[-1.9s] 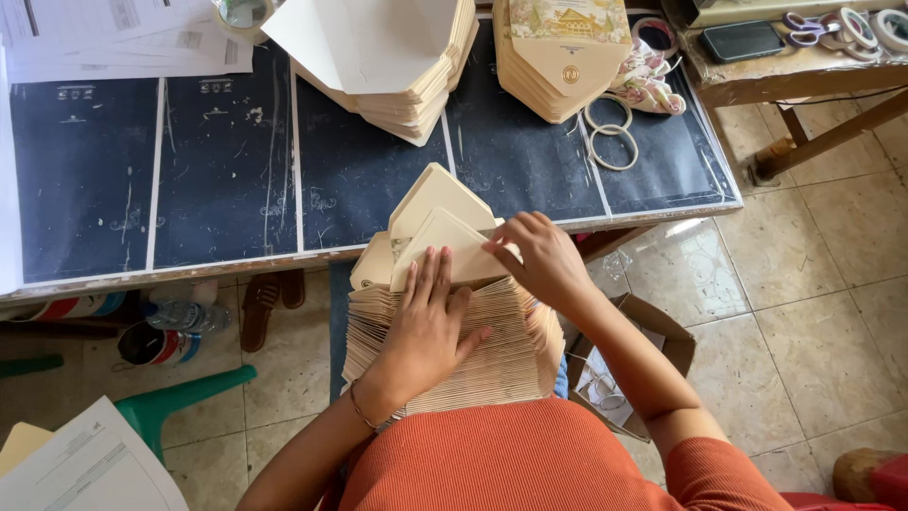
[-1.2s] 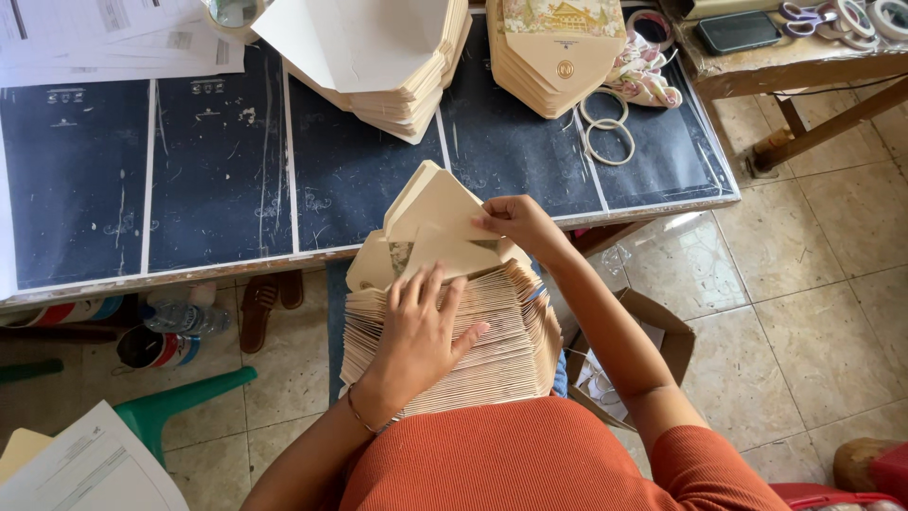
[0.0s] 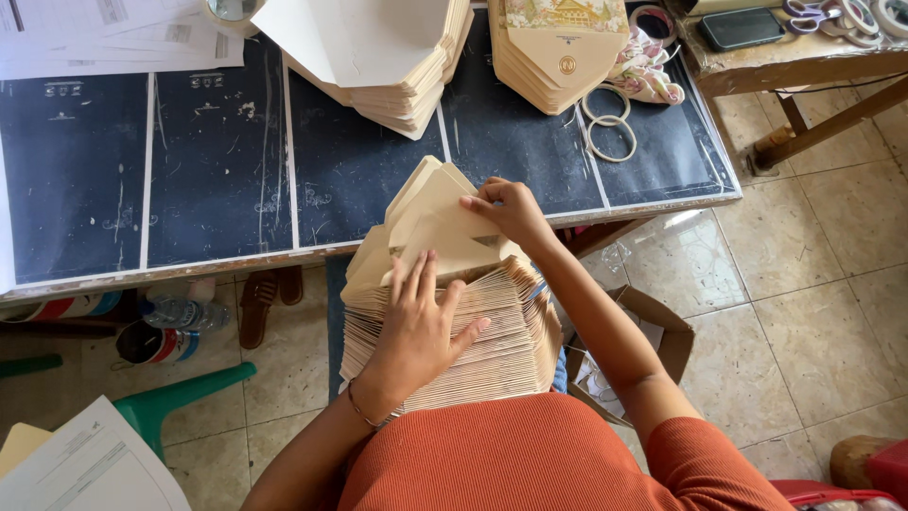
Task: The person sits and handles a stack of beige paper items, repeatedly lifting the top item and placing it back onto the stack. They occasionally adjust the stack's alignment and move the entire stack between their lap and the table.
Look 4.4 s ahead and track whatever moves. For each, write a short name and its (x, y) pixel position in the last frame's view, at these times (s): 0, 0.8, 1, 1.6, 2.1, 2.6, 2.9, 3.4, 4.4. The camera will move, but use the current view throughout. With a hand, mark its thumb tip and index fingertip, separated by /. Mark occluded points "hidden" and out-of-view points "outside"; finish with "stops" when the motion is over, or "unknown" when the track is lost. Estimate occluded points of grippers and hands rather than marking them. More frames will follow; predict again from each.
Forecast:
left hand: (489, 325)/(459, 289) (491, 333)/(458, 285) (493, 330)/(456, 294) (484, 319)/(488, 271) (486, 324)/(473, 272) (487, 326)/(474, 288) stops
right hand: (460, 204)/(477, 219) (464, 208)/(472, 172) (454, 238)/(453, 219) (470, 244)/(453, 200) (477, 247)/(462, 215) (472, 245)/(464, 227) (475, 252)/(469, 242) (466, 214)/(476, 216) (474, 249)/(462, 217)

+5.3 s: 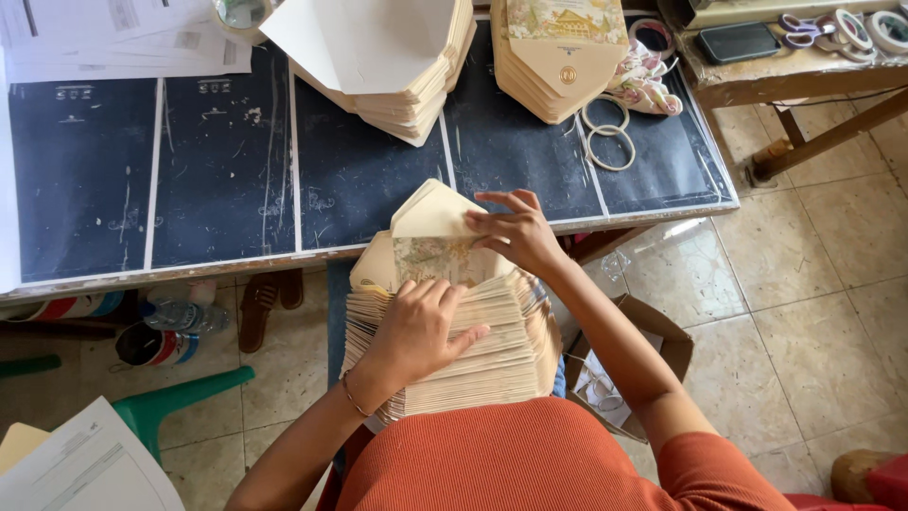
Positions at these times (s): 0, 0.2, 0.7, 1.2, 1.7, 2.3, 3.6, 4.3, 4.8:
left hand: (486, 331)/(468, 289) (488, 331)/(465, 291) (489, 334)/(471, 284) (490, 331)/(469, 284) (488, 333)/(468, 285) (489, 329)/(480, 257) (489, 338)/(455, 284) (490, 339)/(454, 288) (492, 340)/(461, 257)
right hand: (472, 246)/(466, 224) (479, 277)/(476, 280) (487, 259)/(484, 266) (486, 258)/(483, 260) (474, 212)/(480, 211) (469, 210)/(469, 183) (466, 232)/(470, 227) (461, 228)/(459, 238) (465, 202)/(466, 210)

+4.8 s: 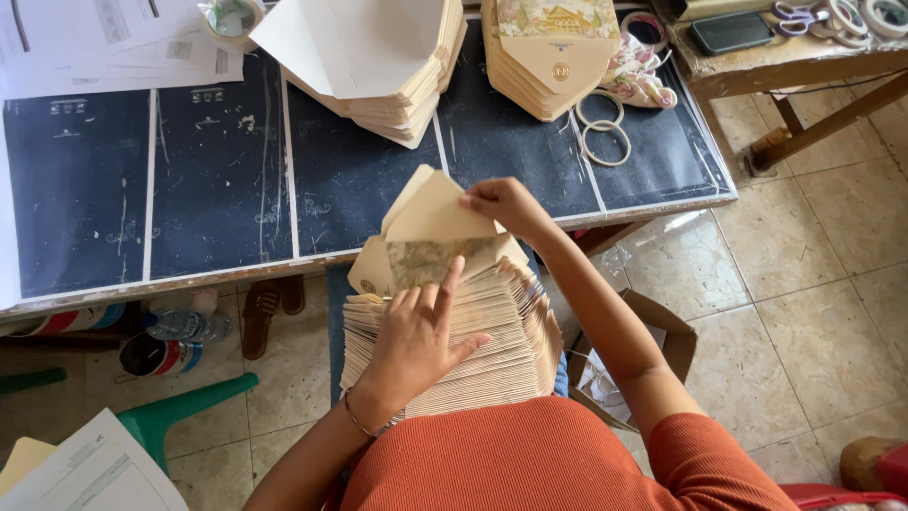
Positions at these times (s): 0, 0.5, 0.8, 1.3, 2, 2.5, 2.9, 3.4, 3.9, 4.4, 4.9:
stack of beige envelope blanks: (447, 308) (446, 310) (448, 308) (448, 310) (449, 309) (451, 307) (454, 326) (449, 314) (448, 304) (448, 290) (442, 286)
left hand: (491, 341)/(458, 259) (490, 341)/(472, 266) (495, 335)/(452, 287) (491, 337)/(456, 283) (487, 330)/(461, 273) (488, 321)/(471, 246) (494, 318)/(476, 248) (451, 405)/(478, 315) (483, 436)/(482, 331) (466, 366)/(461, 279) (434, 248)/(433, 209)
right hand: (461, 203)/(461, 210) (464, 216)/(458, 193) (450, 226)/(457, 207) (447, 227)/(464, 214) (459, 208)/(462, 216) (457, 203)/(467, 154) (450, 238)/(462, 258) (495, 346)/(480, 284) (476, 356)/(470, 295) (487, 370)/(472, 310) (448, 233)/(454, 208)

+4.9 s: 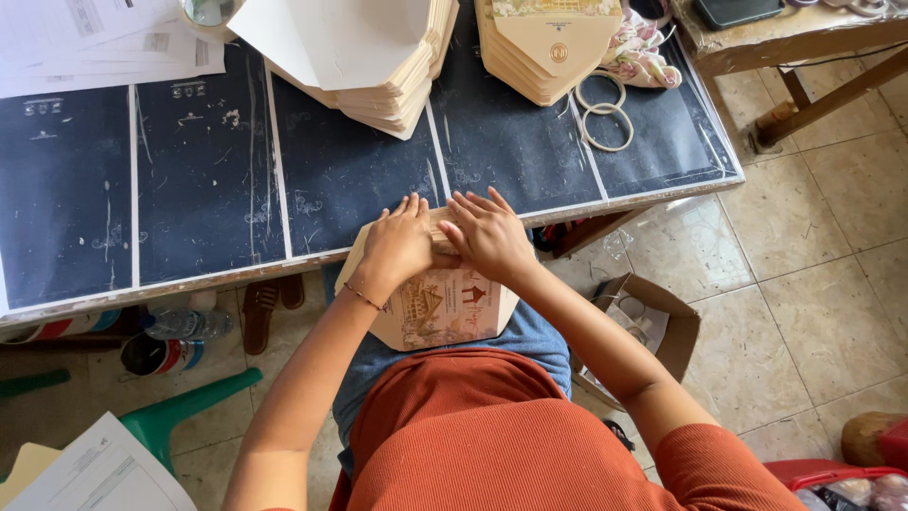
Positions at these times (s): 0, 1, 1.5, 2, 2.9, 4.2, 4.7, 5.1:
stack of beige envelope blanks: (437, 281) (438, 287) (342, 293) (391, 272) (446, 270) (425, 261) stops
left hand: (428, 242)/(426, 200) (430, 276)/(426, 238) (297, 351)/(256, 313) (363, 339)/(361, 315) (430, 268)/(386, 230) (445, 331)/(443, 282) (483, 350)/(474, 331) (468, 343)/(450, 304)
right hand: (441, 227)/(448, 200) (430, 235)/(454, 232) (456, 350)/(437, 309) (466, 292)/(475, 247) (469, 252)/(460, 186) (473, 285)/(443, 264) (456, 270)/(439, 223) (460, 277)/(438, 217)

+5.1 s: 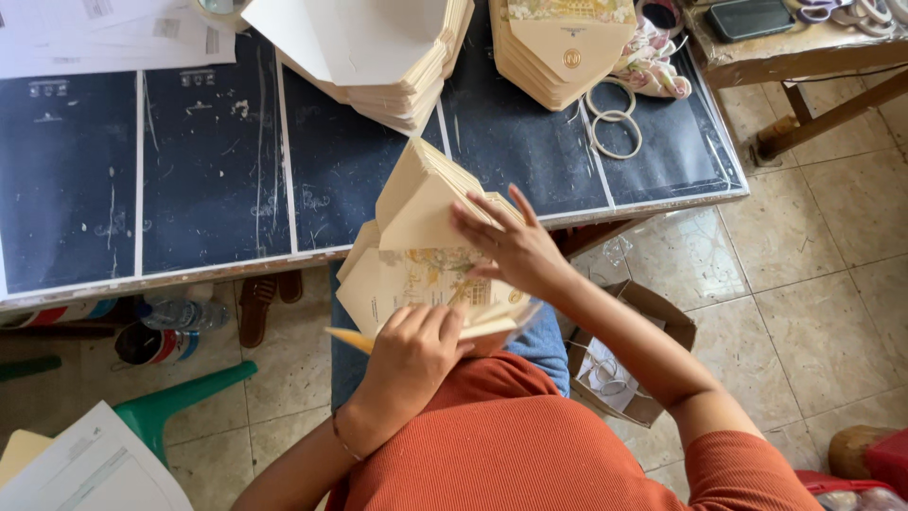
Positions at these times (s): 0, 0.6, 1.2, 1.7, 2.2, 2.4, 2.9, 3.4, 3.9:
left hand: (475, 346)/(460, 307) (467, 351)/(454, 337) (470, 371)/(463, 303) (467, 364)/(453, 323) (465, 373)/(458, 313) (475, 374)/(484, 302) (477, 373)/(466, 294) (480, 368)/(462, 282) (470, 368)/(449, 287)
right hand: (467, 280)/(449, 219) (466, 297)/(451, 279) (464, 285)/(441, 217) (457, 285)/(437, 246) (465, 292)/(443, 252) (464, 272)/(444, 219) (481, 261)/(468, 251) (461, 262)/(464, 256) (462, 216)/(476, 191)

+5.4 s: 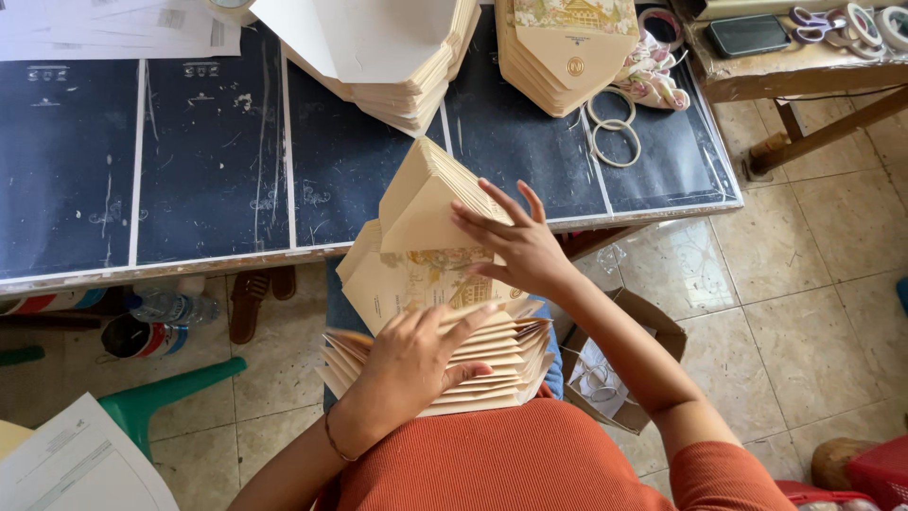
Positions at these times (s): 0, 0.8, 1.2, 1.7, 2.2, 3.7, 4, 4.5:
left hand: (491, 372)/(494, 301) (491, 364)/(462, 331) (491, 366)/(465, 325) (491, 364)/(480, 309) (495, 369)/(472, 291) (491, 355)/(483, 312) (487, 360)/(470, 327) (491, 361)/(478, 327)
right hand: (465, 273)/(452, 215) (470, 277)/(457, 247) (472, 281)/(452, 263) (483, 268)/(483, 273) (464, 271)/(451, 213) (483, 313)/(465, 295) (468, 275)/(457, 260) (487, 320)/(468, 299)

